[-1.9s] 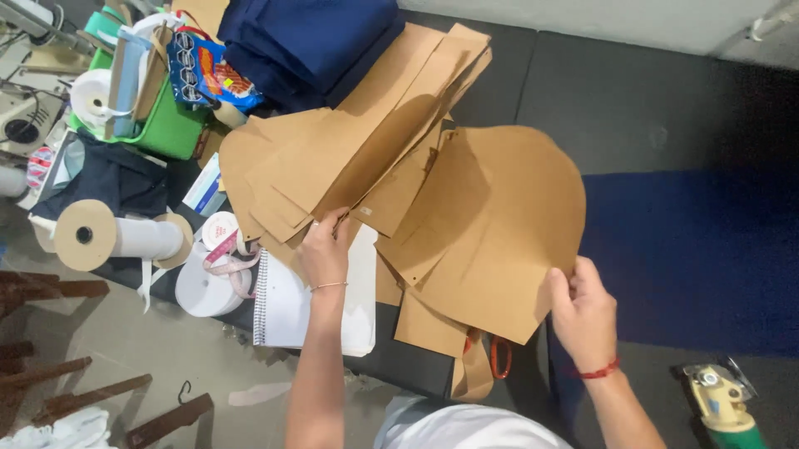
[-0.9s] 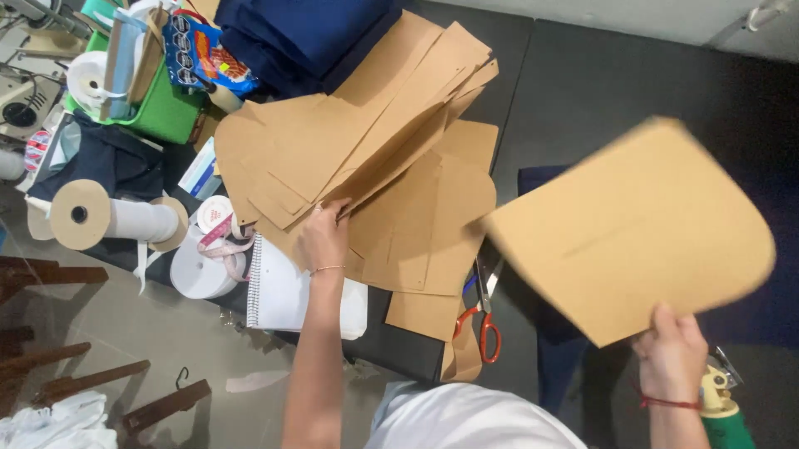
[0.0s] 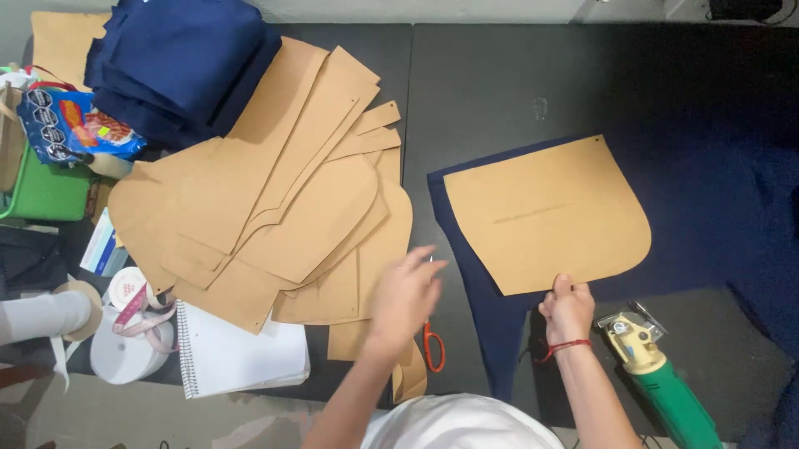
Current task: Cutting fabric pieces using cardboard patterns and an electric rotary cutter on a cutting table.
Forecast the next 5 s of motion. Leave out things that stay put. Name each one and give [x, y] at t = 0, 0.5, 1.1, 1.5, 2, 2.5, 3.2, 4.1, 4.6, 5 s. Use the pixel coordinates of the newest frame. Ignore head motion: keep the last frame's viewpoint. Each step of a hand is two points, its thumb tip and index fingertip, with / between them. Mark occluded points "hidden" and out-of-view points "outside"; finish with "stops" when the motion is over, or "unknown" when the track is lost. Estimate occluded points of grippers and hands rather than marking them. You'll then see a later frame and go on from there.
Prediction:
cardboard pocket pattern with rounded corner: [549, 215] [539, 214] [539, 215] [539, 211] [535, 210] [536, 209] [537, 211] [537, 206] stops
small green marking chalk: hidden hidden hidden hidden hidden hidden hidden hidden [618, 141] [602, 134]
left hand: [429, 279]/[441, 259] [482, 258]/[473, 216] [483, 246]/[469, 181] [482, 244]/[470, 177] [480, 238]/[461, 185] [473, 240]/[455, 195] [436, 216]/[447, 199] [574, 222]/[580, 167] [594, 220]/[597, 145] [593, 221]/[598, 142]
right hand: [567, 276]/[564, 276] [632, 272]/[676, 262] [629, 227]/[635, 225] [630, 224]/[636, 222] [629, 227]/[637, 223] [628, 225]/[635, 221] [629, 226]/[636, 222] [638, 230]/[647, 222] [622, 142]/[625, 134] [607, 139]/[603, 132]

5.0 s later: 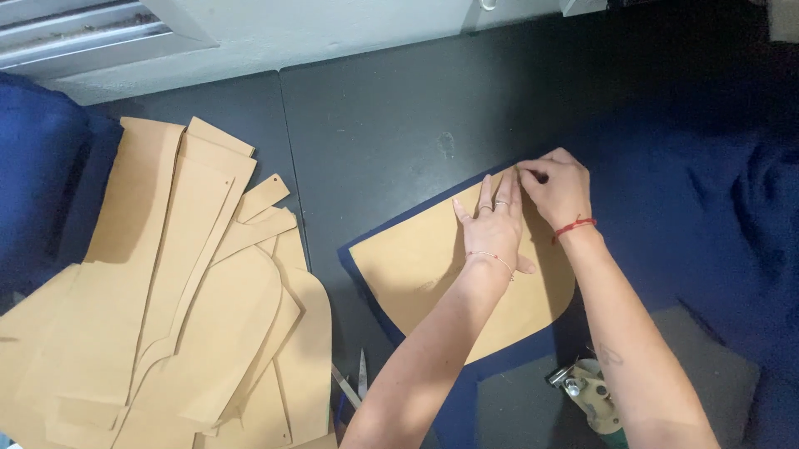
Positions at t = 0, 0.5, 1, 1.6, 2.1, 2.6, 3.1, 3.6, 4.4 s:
cardboard pocket pattern with rounded corner: [462, 259] [457, 265] [457, 265] [458, 277] [459, 282] [456, 277] [465, 270] [480, 254] [462, 270]
small green marking chalk: [519, 168] [569, 261] [553, 318] hidden hidden hidden [417, 362] hidden hidden
left hand: [527, 274]/[515, 183] [531, 273]/[524, 218] [517, 305]/[549, 280] [440, 360]/[443, 339] [438, 366]/[446, 341] [474, 378]/[473, 350] [480, 385]/[480, 350] [492, 378]/[491, 352] [475, 382]/[472, 347]
right hand: [525, 173]/[520, 165] [576, 271]/[572, 263] [556, 330]/[552, 321] [447, 383]/[442, 370] [516, 355]/[521, 344] [514, 354]/[514, 341] [415, 364]/[404, 355] [428, 385]/[425, 383] [387, 344]/[386, 349]

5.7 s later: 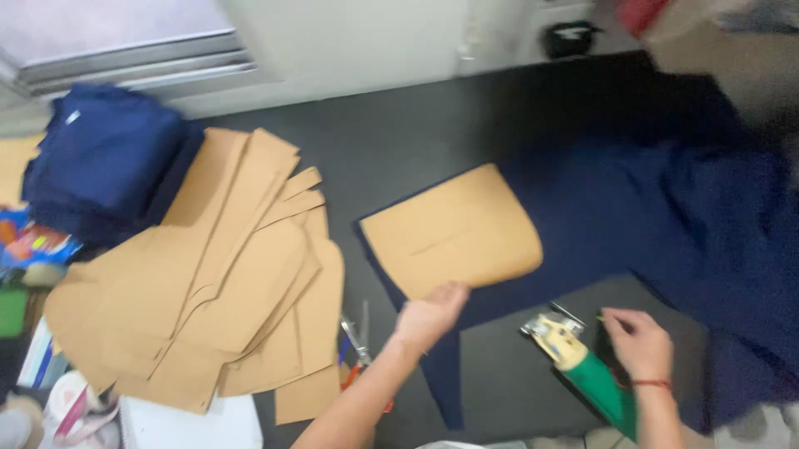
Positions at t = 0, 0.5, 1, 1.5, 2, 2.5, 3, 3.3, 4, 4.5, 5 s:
cardboard pocket pattern with rounded corner: [452, 232] [775, 445] outside hidden hidden hidden hidden hidden hidden hidden hidden
green electric rotary cutter: [587, 372] [587, 372] [587, 372] [587, 372] [601, 395] [593, 379] [582, 348] [580, 313] [569, 242] [539, 191] [592, 230]
left hand: [447, 300]/[460, 288] outside outside outside [521, 379]/[527, 376] [529, 329]/[538, 306] [524, 328]/[530, 312] [524, 326]/[528, 312] [524, 321]/[527, 309] [526, 332]/[531, 312] [540, 335]/[541, 306]
right hand: [610, 317]/[607, 314] outside outside outside [600, 416]/[609, 382] [571, 368]/[585, 368] [554, 329]/[568, 333] [538, 299]/[562, 307] [528, 239]/[554, 241] [513, 189]/[526, 191] [598, 254]/[567, 230]

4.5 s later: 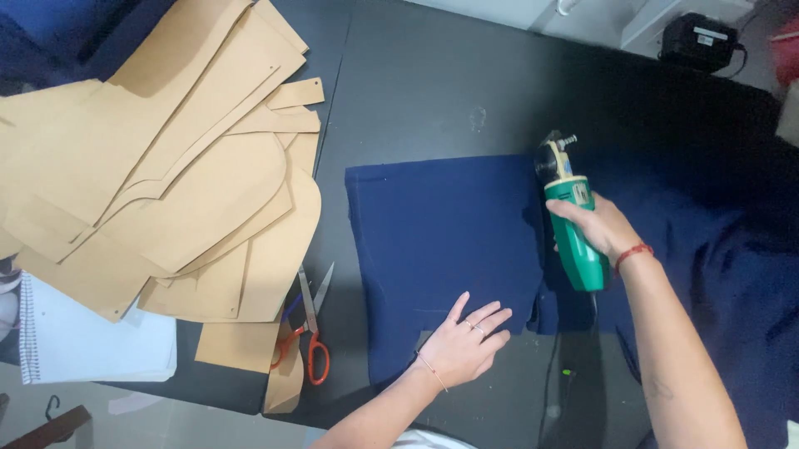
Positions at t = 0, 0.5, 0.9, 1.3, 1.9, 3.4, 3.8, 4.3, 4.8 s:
green electric rotary cutter: [571, 212] [604, 278] [619, 320] [612, 320] [578, 305] [435, 379] [399, 371] [374, 318] [349, 249]
long navy fabric scrap strip: hidden hidden hidden hidden hidden [383, 321] [383, 313] [366, 305] [312, 303]
left hand: [492, 353]/[506, 336] [505, 361]/[518, 333] [505, 359]/[517, 339] [501, 355]/[515, 338] [502, 356]/[515, 338] [377, 386]/[357, 359] [349, 371]/[358, 342] [324, 384]/[338, 351] [229, 388]/[256, 353]
right hand: [547, 204]/[559, 209] [604, 310]/[582, 269] [632, 354]/[615, 326] [627, 353]/[606, 323] [597, 336]/[579, 307] [417, 389]/[435, 359] [376, 369]/[406, 355] [350, 312]/[383, 301] [325, 240]/[354, 239]

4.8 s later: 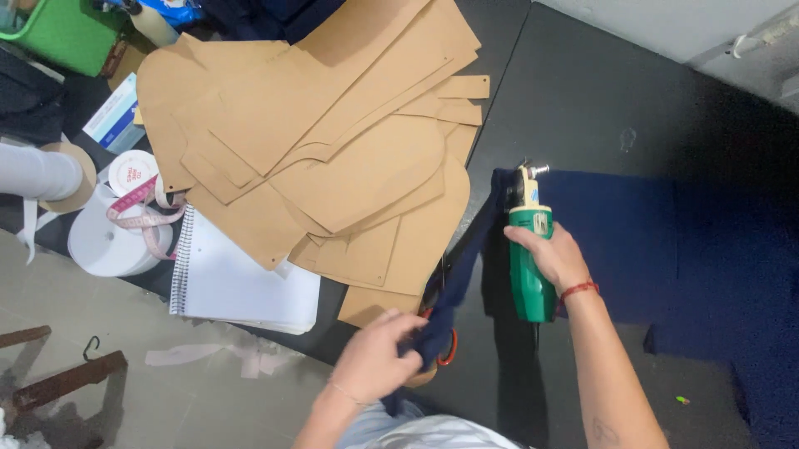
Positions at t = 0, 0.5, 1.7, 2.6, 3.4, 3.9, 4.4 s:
green electric rotary cutter: [531, 243] [581, 301] outside [673, 439] outside outside outside
navy fabric pocket piece: [599, 243] [599, 243] [572, 305] [560, 305] [665, 296] [600, 317] [609, 329]
long navy fabric scrap strip: [452, 289] [355, 250] stops
left hand: [409, 353]/[426, 326] [443, 304]/[457, 292] [545, 387]/[543, 390] [532, 383]/[534, 389] [662, 308]/[657, 298] [659, 442]/[642, 417] [659, 415]/[657, 408]
right hand: [510, 231]/[521, 234] [558, 303]/[565, 290] [629, 431]/[626, 442] [654, 416]/[655, 409] outside outside outside

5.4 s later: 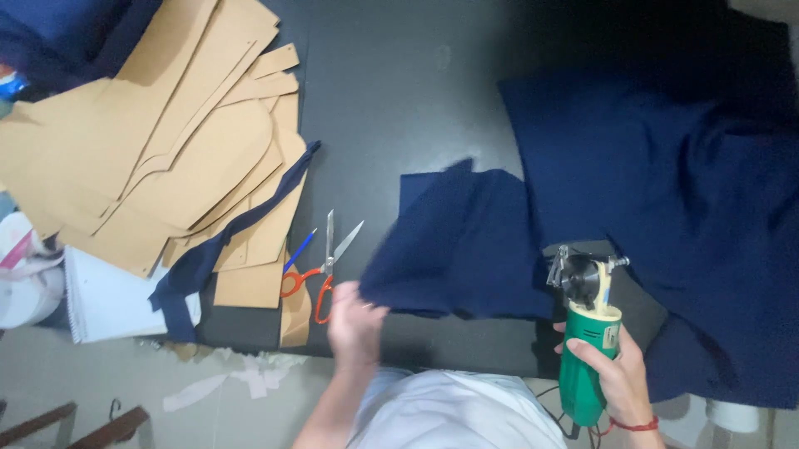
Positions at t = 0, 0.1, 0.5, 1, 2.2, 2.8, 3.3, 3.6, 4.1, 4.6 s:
green electric rotary cutter: [589, 337] [585, 334] [576, 341] [606, 346] [606, 346] [600, 391] [499, 406] [482, 392] [472, 363] [456, 312]
navy fabric pocket piece: [459, 247] [450, 247] [427, 242] [421, 245] [424, 246] [418, 241] [411, 245] [412, 243] stops
left hand: [360, 292]/[363, 287] [323, 314]/[325, 318] [293, 329]/[299, 331] [302, 318]/[315, 312] [299, 351]/[298, 355] [421, 338]/[435, 327] [416, 339]/[429, 328] [416, 340]/[427, 331] stops
right hand: [569, 339]/[576, 319] [566, 337]/[574, 316] [552, 339]/[585, 333] [531, 305]/[551, 303] [642, 293]/[654, 288] [611, 377]/[587, 357] [480, 418]/[501, 387] [460, 398]/[483, 377] [446, 366]/[472, 343] [423, 323]/[456, 298]

